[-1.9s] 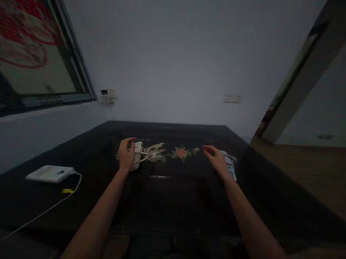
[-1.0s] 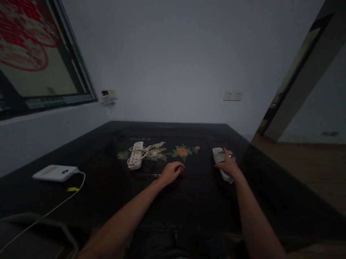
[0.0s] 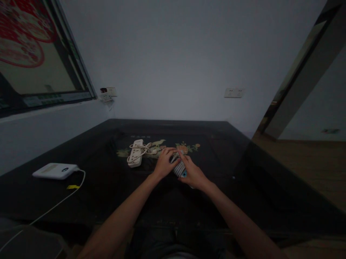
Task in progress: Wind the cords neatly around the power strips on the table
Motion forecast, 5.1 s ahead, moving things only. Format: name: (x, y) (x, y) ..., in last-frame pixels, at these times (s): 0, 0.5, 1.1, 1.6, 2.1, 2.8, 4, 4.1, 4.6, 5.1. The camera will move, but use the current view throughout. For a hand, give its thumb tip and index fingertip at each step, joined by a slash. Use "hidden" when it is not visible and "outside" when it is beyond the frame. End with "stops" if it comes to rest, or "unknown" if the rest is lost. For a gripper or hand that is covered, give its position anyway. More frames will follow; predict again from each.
white power strip with blue sockets and cord: (181, 168) (184, 173) (183, 167) (195, 149) (187, 159) (191, 164) (218, 148) (216, 150) (195, 174) (208, 142)
left hand: (180, 159)/(179, 153) (178, 159)/(177, 157) (172, 151)/(169, 147) (181, 161)/(181, 154) (175, 165)/(181, 158) (174, 158)/(175, 153) (181, 156)/(183, 157) (178, 153)/(179, 153) (175, 151)/(173, 148) (182, 161)/(188, 160)
right hand: (180, 180)/(178, 152) (181, 178)/(183, 159) (182, 174)/(183, 160) (198, 151)/(198, 147) (195, 162)/(190, 151) (201, 166)/(192, 155) (231, 156)/(216, 140) (228, 158)/(213, 142) (212, 173)/(197, 160) (217, 149)/(210, 138)

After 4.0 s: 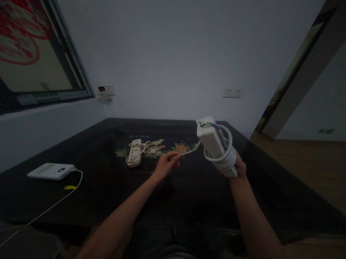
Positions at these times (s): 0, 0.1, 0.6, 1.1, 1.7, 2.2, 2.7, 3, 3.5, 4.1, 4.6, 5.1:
white power strip with blue sockets and cord: (218, 148) (216, 150) (195, 174) (207, 142) (195, 164) (212, 138) (227, 135) (207, 148) (184, 180) (159, 232) (164, 218) (201, 146)
left hand: (181, 156)/(183, 157) (177, 153)/(179, 153) (174, 151)/(172, 148) (181, 161)/(187, 160) (169, 149)/(167, 146) (167, 149)/(166, 147) (192, 189)/(194, 185) (198, 203)/(199, 196) (184, 162)/(186, 160) (200, 177)/(212, 169) (211, 177)/(216, 180) (170, 147)/(172, 148)
right hand: (230, 156)/(215, 140) (228, 158)/(212, 141) (212, 174)/(196, 160) (216, 148)/(210, 138) (211, 166)/(198, 152) (220, 143)/(218, 137) (236, 143)/(232, 138) (218, 153)/(209, 143) (200, 180)/(184, 167) (176, 219)/(158, 207) (180, 207)/(164, 196) (208, 148)/(206, 142)

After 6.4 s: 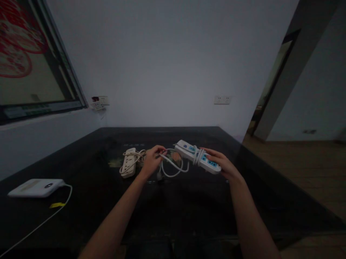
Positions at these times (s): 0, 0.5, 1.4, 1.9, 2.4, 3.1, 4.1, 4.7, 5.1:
white power strip with blue sockets and cord: (198, 157) (188, 163) (199, 159) (187, 158) (187, 181) (192, 155) (196, 172) (197, 147) (178, 155)
left hand: (167, 154)/(167, 153) (182, 171)/(184, 165) (172, 161)/(172, 158) (183, 171)/(184, 165) (178, 165)/(177, 165) (183, 174)/(184, 166) (170, 159)/(169, 159) (189, 191)/(191, 172) (178, 164)/(182, 160)
right hand: (206, 157)/(201, 149) (201, 165)/(191, 153) (207, 159)/(202, 151) (199, 161)/(192, 150) (197, 175)/(188, 167) (202, 157)/(198, 150) (205, 168)/(199, 161) (207, 151)/(205, 145) (188, 160)/(187, 153)

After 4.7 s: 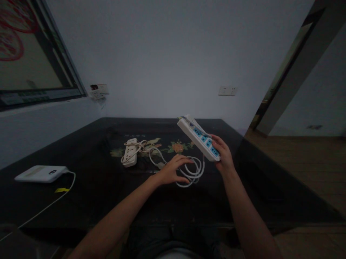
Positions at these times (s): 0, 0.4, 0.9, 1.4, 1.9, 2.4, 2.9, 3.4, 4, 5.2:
white power strip with blue sockets and cord: (200, 138) (180, 146) (163, 139) (152, 142) (150, 143) (134, 137) (129, 136) (110, 138) (138, 138) (162, 148)
left hand: (190, 182)/(193, 163) (179, 155)/(184, 151) (160, 140)/(167, 140) (143, 139)/(156, 142) (148, 142)/(154, 143) (132, 136)/(141, 136) (124, 135)/(135, 135) (105, 139)/(116, 134) (135, 138)/(144, 138) (156, 148)/(165, 147)
right hand: (210, 142)/(208, 137) (190, 152)/(189, 144) (198, 146)/(195, 139) (189, 163)/(185, 161) (213, 144)/(213, 141) (211, 145)/(212, 145) (206, 154)/(207, 142) (220, 148)/(221, 143) (214, 145)/(212, 145) (204, 150)/(207, 146)

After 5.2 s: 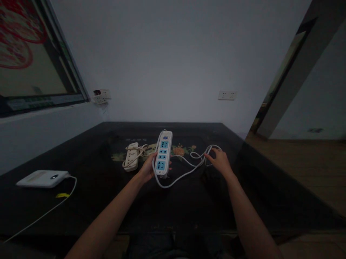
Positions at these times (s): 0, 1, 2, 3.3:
white power strip with blue sockets and cord: (163, 153) (165, 153) (165, 158) (177, 169)
left hand: (158, 153)/(167, 152) (163, 156)/(167, 152) (165, 157)/(167, 155) (176, 171)/(178, 166)
right hand: (205, 154)/(208, 150) (212, 149)/(208, 145) (192, 168)/(190, 163) (199, 151)/(197, 149)

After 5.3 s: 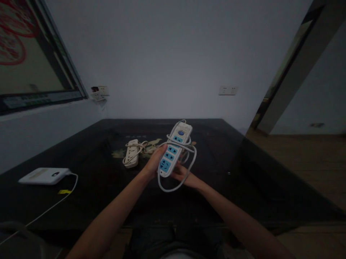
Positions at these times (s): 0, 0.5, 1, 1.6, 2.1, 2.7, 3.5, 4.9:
white power strip with blue sockets and cord: (175, 149) (187, 150) (178, 153) (166, 149) (164, 151) (167, 153) (172, 157) (160, 150)
left hand: (168, 144)/(177, 149) (180, 144)/(189, 150) (176, 149)/(181, 149) (166, 147)/(168, 147) (163, 148)/(161, 143) (167, 150)/(168, 146) (171, 157)/(169, 148) (159, 146)/(162, 145)

